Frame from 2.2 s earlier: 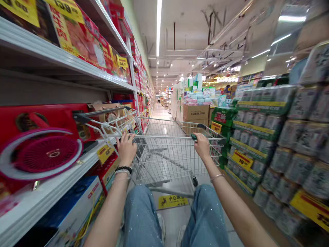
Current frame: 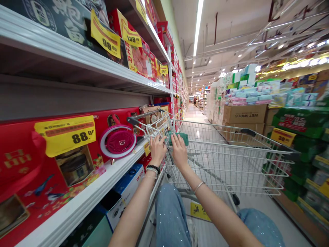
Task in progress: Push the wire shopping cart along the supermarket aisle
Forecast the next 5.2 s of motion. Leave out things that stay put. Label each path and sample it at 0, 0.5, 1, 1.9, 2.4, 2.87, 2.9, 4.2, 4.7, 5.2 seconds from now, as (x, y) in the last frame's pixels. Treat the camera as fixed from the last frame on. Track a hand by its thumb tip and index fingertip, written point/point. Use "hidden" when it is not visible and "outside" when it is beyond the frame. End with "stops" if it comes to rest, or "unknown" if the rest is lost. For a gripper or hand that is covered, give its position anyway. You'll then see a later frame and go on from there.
wire shopping cart: (213, 158) (213, 157) (203, 157) (209, 157) (210, 155) (223, 160) (224, 160) (230, 158) stops
green cleaning cloth: (179, 139) (176, 138) (224, 141) (235, 142) (245, 144) (193, 138) (193, 137) (203, 141) (186, 135) (187, 137)
left hand: (162, 145)/(166, 137) (162, 145)/(166, 136) (165, 144)/(168, 136) (170, 140)/(171, 135) (176, 140)/(176, 135) (176, 143)/(179, 136) (176, 143)/(179, 136) (182, 143)/(184, 135) (170, 150)/(169, 136) (173, 148)/(172, 133)
right hand: (175, 147)/(170, 135) (172, 147)/(165, 137) (226, 151)/(216, 139) (240, 147)/(230, 140) (252, 150)/(241, 142) (190, 143)/(184, 133) (188, 142)/(183, 133) (201, 151)/(193, 140) (186, 145)/(176, 138) (186, 148)/(179, 140)

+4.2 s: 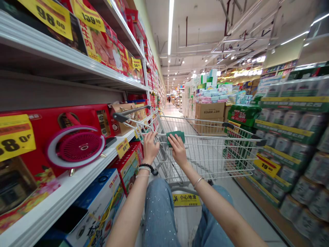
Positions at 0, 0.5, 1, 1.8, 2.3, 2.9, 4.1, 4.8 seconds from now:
green cleaning cloth: (176, 137) (160, 133) (161, 135) (166, 137) (167, 140) (168, 144) (170, 146) (167, 143)
left hand: (156, 142)/(158, 133) (145, 150)/(142, 135) (148, 148)/(146, 132) (153, 139)/(155, 138) (158, 150)/(159, 146) (153, 151)/(159, 148) (154, 151)/(161, 148) (145, 140)/(152, 135)
right hand: (174, 147)/(166, 137) (160, 143)/(150, 137) (161, 145)/(153, 139) (163, 145)/(157, 138) (164, 150)/(157, 144) (167, 155)/(159, 148) (171, 155)/(162, 149) (167, 150)/(158, 146)

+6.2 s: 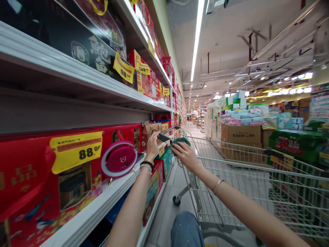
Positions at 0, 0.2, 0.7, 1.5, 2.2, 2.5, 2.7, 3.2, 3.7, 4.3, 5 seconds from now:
wire shopping cart: (247, 185) (241, 184) (240, 187) (250, 182) (250, 178) (245, 175) (239, 171) (227, 165) (224, 163) (212, 158) (211, 156)
green cleaning cloth: (181, 143) (171, 137) (171, 136) (186, 140) (201, 142) (208, 147) (206, 146) (208, 146) (214, 146) (231, 135) (232, 135)
right hand: (175, 151)/(169, 148) (169, 148)/(162, 143) (167, 145)/(161, 141) (186, 151)/(177, 146) (203, 152)/(192, 145) (213, 158)/(201, 149) (210, 156)/(199, 148) (213, 155)/(202, 147) (220, 154)/(210, 143) (234, 142)/(232, 130) (234, 143)/(224, 130)

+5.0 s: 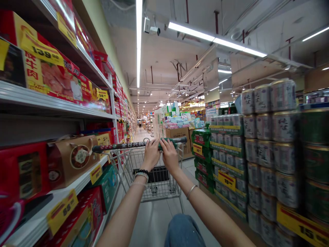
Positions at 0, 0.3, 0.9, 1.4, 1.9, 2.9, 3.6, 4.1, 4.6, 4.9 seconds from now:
wire shopping cart: (152, 170) (153, 170) (150, 173) (148, 175) (147, 177) (145, 180) (144, 179) (142, 182) (141, 183) (138, 183)
green cleaning cloth: (167, 144) (187, 140) (180, 139) (179, 139) (159, 148) (174, 140) (172, 140) (155, 144) (121, 156) (138, 148)
left hand: (156, 149)/(161, 140) (147, 149)/(151, 141) (143, 153)/(147, 144) (142, 153)/(146, 145) (137, 148)/(144, 145) (140, 152)/(143, 145) (107, 166)/(107, 151) (94, 167)/(96, 154) (85, 171)/(92, 155) (81, 175)/(87, 157)
right hand: (169, 151)/(161, 141) (185, 147)/(179, 136) (175, 145)/(169, 136) (177, 148)/(169, 141) (158, 158)/(149, 155) (176, 142)/(170, 137) (167, 146)/(162, 139) (157, 149)/(149, 143) (128, 160)/(119, 154) (133, 154)/(126, 147)

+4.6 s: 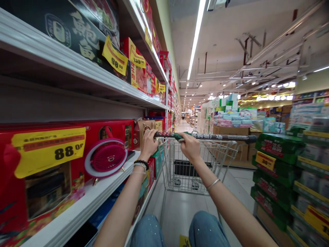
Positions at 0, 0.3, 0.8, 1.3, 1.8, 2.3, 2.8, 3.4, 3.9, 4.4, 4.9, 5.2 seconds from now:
green cleaning cloth: (179, 137) (193, 134) (175, 131) (185, 131) (239, 137) (186, 136) (181, 136) (187, 134) (209, 134) (252, 139) (227, 133) (235, 134)
left hand: (155, 140)/(159, 131) (152, 142)/(156, 131) (154, 142)/(156, 131) (154, 140)/(156, 131) (153, 141)/(156, 130) (151, 145)/(156, 131) (150, 144)/(156, 132) (167, 144)/(172, 131) (194, 142)/(199, 129) (193, 142)/(198, 131) (183, 140)/(187, 129) (159, 140)/(157, 129)
right hand: (184, 142)/(178, 135) (188, 138)/(183, 130) (172, 134)/(167, 131) (187, 139)/(178, 131) (236, 148)/(230, 134) (179, 144)/(175, 133) (181, 146)/(172, 143) (186, 146)/(177, 142) (211, 143)/(200, 136) (251, 146)/(243, 137) (227, 137)/(222, 130) (233, 137)/(230, 130)

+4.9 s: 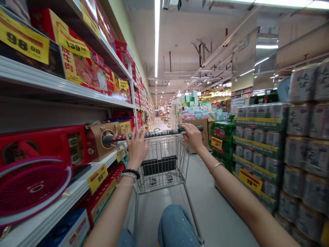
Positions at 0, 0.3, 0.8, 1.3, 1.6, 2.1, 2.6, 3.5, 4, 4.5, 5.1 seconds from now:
green cleaning cloth: (182, 128) (189, 128) (139, 133) (132, 137) (163, 136) (197, 135) (165, 180) outside outside outside (166, 233)
left hand: (143, 142)/(146, 130) (113, 147)/(110, 135) (109, 152)/(110, 137) (103, 154)/(109, 138) (105, 154)/(107, 137) (150, 167)/(153, 151) (170, 185)/(165, 175) outside outside (153, 244)/(155, 244) (163, 239)/(159, 222)
right hand: (183, 132)/(178, 126) (188, 131)/(185, 125) (132, 138)/(127, 133) (132, 150)/(120, 147) (164, 146)/(155, 143) (196, 144)/(191, 135) (166, 198)/(164, 179) (151, 215)/(154, 222) (149, 217)/(154, 224) (152, 230)/(156, 236) (171, 227)/(168, 221)

